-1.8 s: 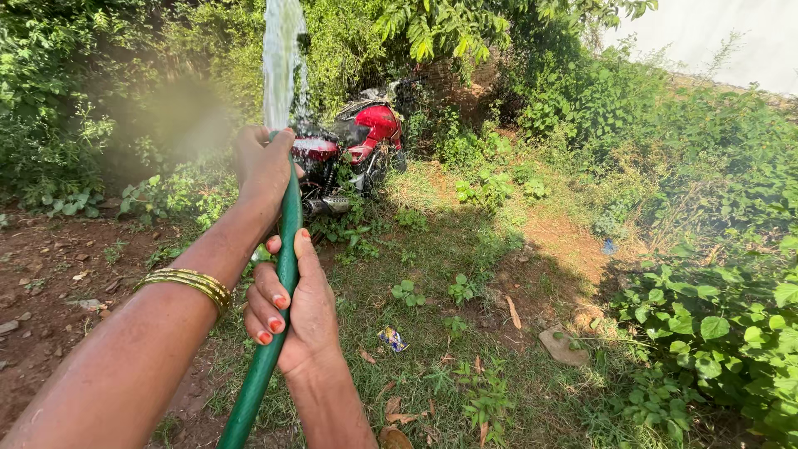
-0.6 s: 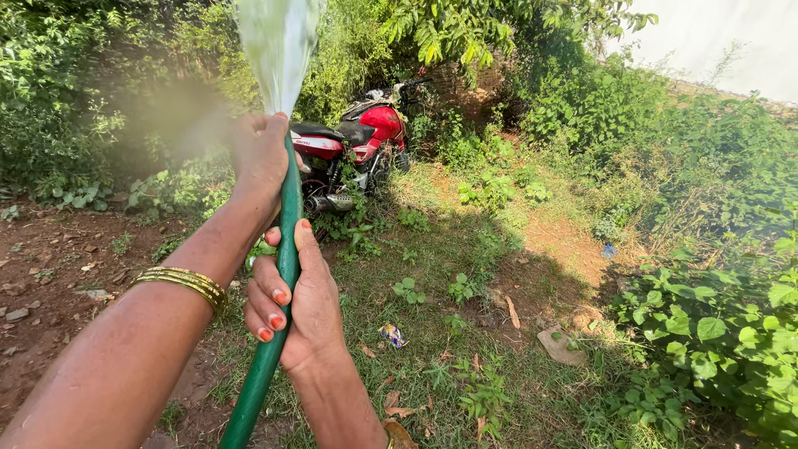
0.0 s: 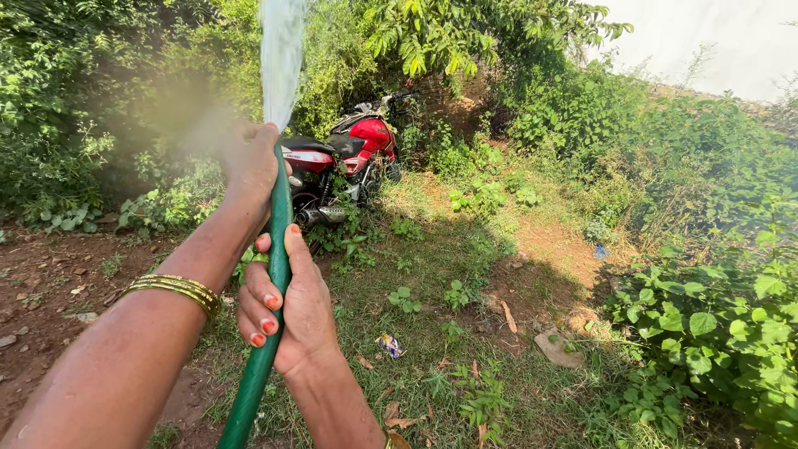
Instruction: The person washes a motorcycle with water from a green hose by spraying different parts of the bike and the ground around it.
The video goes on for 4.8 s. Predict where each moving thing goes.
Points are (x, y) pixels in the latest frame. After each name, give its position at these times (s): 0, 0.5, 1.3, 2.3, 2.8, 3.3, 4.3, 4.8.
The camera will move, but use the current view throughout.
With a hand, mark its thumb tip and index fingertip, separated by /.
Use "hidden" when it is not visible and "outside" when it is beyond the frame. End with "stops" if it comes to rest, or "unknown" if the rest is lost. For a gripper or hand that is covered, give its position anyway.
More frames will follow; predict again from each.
green garden hose: (274, 306) (274, 308) (274, 312) (288, 313) (298, 299) (339, 253) (346, 259) (319, 285)
left hand: (272, 128)/(268, 133) (270, 130)/(268, 134) (271, 137)/(268, 141) (281, 138)/(277, 145) (296, 118)/(294, 127) (350, 18)/(343, 36) (357, 116)/(352, 128) (327, 143)/(326, 155)
right hand: (299, 229)/(263, 247) (295, 231)/(259, 250) (294, 233)/(259, 253) (305, 235)/(268, 256) (318, 229)/(280, 246) (372, 163)/(329, 178) (368, 230)/(331, 238) (343, 244)/(307, 256)

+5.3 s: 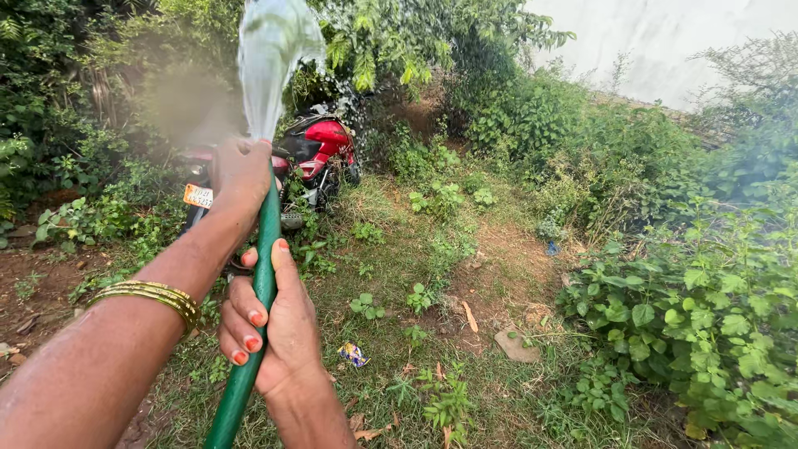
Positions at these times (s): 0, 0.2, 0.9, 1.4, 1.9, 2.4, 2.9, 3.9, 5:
green garden hose: (263, 297) (254, 300) (245, 313) (225, 291) (209, 268) (217, 296) (211, 298) (190, 297) (198, 310)
left hand: (266, 141)/(273, 160) (255, 140)/(257, 146) (233, 139)/(232, 148) (204, 96)/(200, 109) (182, 68)/(174, 81) (202, 119)/(190, 125) (186, 118)/(176, 128) (160, 126)/(151, 137) (172, 136)/(158, 148)
right hand: (286, 243)/(248, 262) (279, 242)/(240, 263) (255, 240)/(218, 263) (230, 209)/(190, 232) (216, 185)/(176, 206) (232, 241)/(193, 259) (218, 242)/(177, 267) (189, 247)/(149, 268) (198, 253)/(158, 279)

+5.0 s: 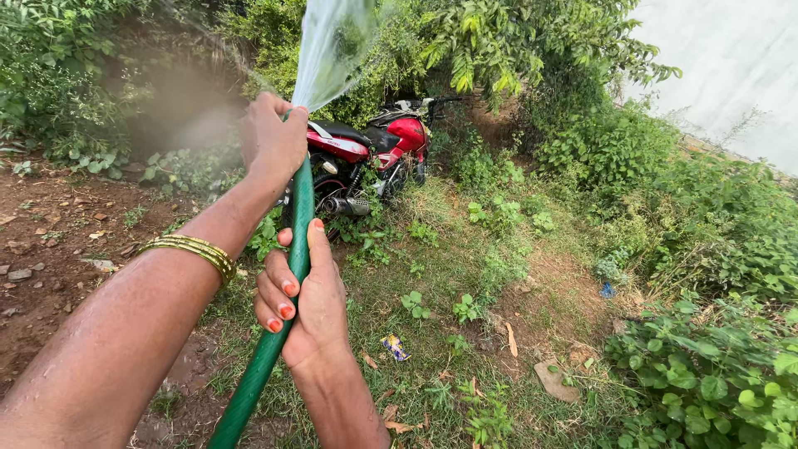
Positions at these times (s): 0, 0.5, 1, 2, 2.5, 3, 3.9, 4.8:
green garden hose: (297, 274) (300, 275) (302, 287) (320, 285) (320, 280) (322, 203) (332, 198) (326, 220)
left hand: (301, 108)/(285, 117) (304, 114)/(290, 122) (308, 111)/(295, 119) (336, 115)/(323, 122) (331, 116)/(318, 120) outside (371, 49)/(359, 56) (367, 63)/(356, 64)
right hand: (320, 223)/(284, 239) (325, 225)/(289, 241) (330, 224)/(293, 242) (352, 228)/(317, 244) (354, 230)/(319, 247) (370, 142)/(329, 156) (323, 253)/(279, 258) (322, 276)/(278, 286)

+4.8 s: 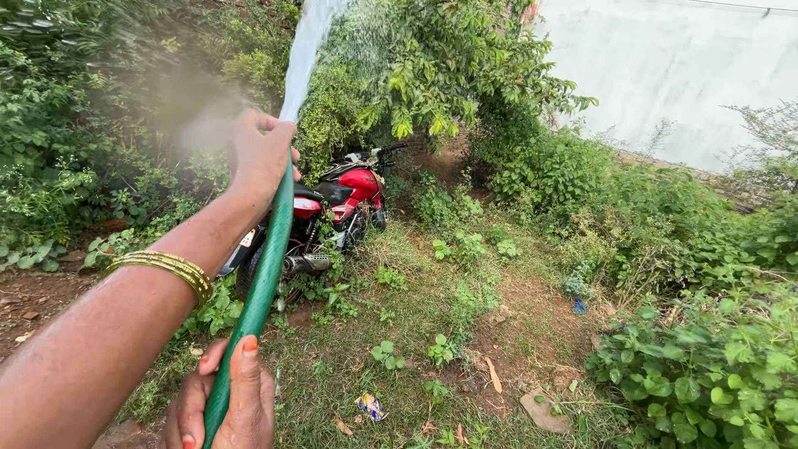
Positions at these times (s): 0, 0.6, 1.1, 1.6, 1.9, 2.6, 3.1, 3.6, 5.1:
green garden hose: (263, 287) (256, 299) (261, 312) (259, 318) (261, 319) (274, 323) (288, 319) (322, 321) (325, 328)
left hand: (292, 126)/(282, 128) (267, 140)/(258, 147) (254, 131)/(247, 142) (252, 129)/(243, 139) (254, 126)/(248, 135) (275, 137)/(269, 143) (291, 139)/(285, 146) (333, 121)/(325, 124) (308, 133)/(298, 134)
right hand: (261, 348)/(213, 367) (255, 349)/(205, 374) (268, 346)/(214, 378) (266, 343)/(216, 377) (267, 344)/(217, 379) (277, 346)/(228, 381) (289, 341)/(241, 373) (342, 273)/(297, 295) (344, 275)/(304, 306)

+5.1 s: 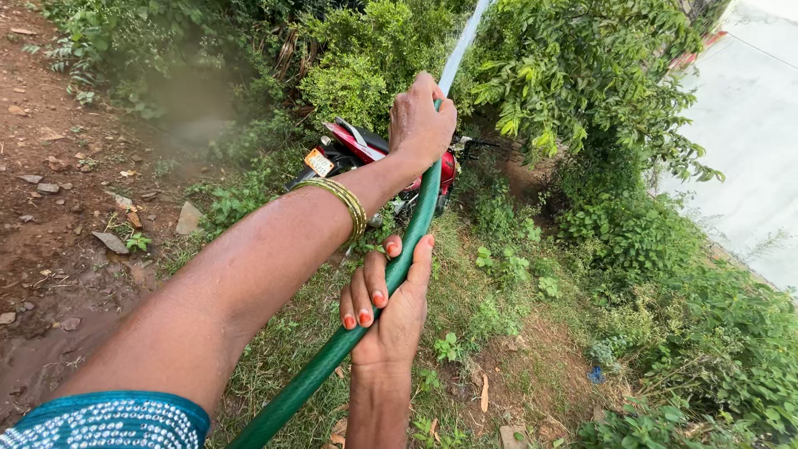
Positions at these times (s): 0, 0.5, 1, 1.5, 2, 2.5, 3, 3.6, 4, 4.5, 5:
green garden hose: (389, 281) (362, 266) (342, 260) (347, 278) (343, 279) (340, 280) (343, 281) (337, 279) (326, 291) (333, 292) (320, 284)
left hand: (443, 102)/(433, 100) (410, 88)/(401, 87) (396, 79)/(388, 81) (413, 104)/(405, 104) (418, 116)/(407, 118) (421, 121)/(408, 125) (419, 128)/(406, 132) (413, 130)/(403, 128) (409, 136)/(400, 142) (398, 139)/(383, 150) (287, 297)/(306, 291)
right hand: (434, 242)/(392, 252) (400, 219)/(357, 231) (381, 204)/(334, 220) (396, 204)/(354, 213) (397, 216)/(355, 222) (397, 219)/(356, 226) (399, 221)/(357, 230) (396, 225)/(354, 233) (387, 226)/(350, 235) (393, 229)/(356, 239) (382, 212)/(344, 224)

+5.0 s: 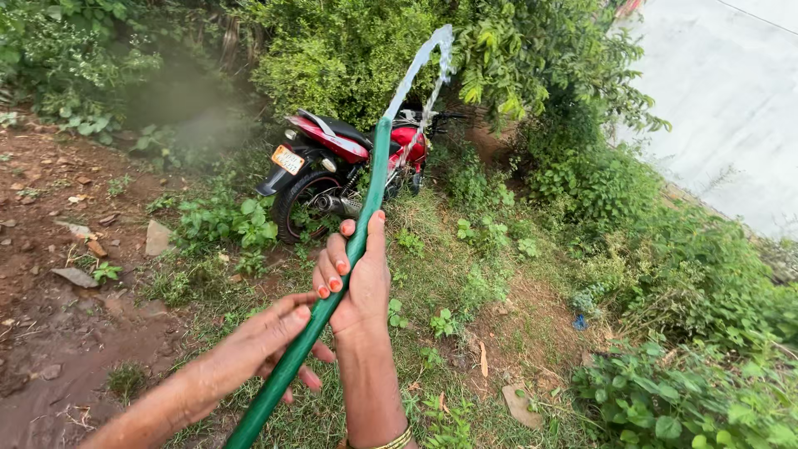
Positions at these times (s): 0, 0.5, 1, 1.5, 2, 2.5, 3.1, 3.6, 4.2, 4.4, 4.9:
green garden hose: (334, 293) (392, 255) (436, 246) (436, 250) (444, 249) (435, 265) (395, 256) (381, 207) (333, 212) (319, 214) (350, 191)
left hand: (302, 311)/(316, 299) (400, 259)/(410, 233) (450, 199)/(463, 203) (469, 183)/(466, 131) (477, 173)/(473, 126) (473, 170)/(470, 124) (474, 113)/(466, 94) (484, 41)/outside (405, 15)/outside outside outside
right hand: (383, 213)/(348, 231) (462, 66)/(454, 74) (511, 27)/(511, 19) (513, 19)/(510, 16) (512, 37)/(511, 47) (504, 45)/(502, 54) (470, 56)/(469, 47) (484, 90)/(456, 94) (339, 258)/(332, 221) (336, 259)/(318, 219) (410, 153)/(370, 145)

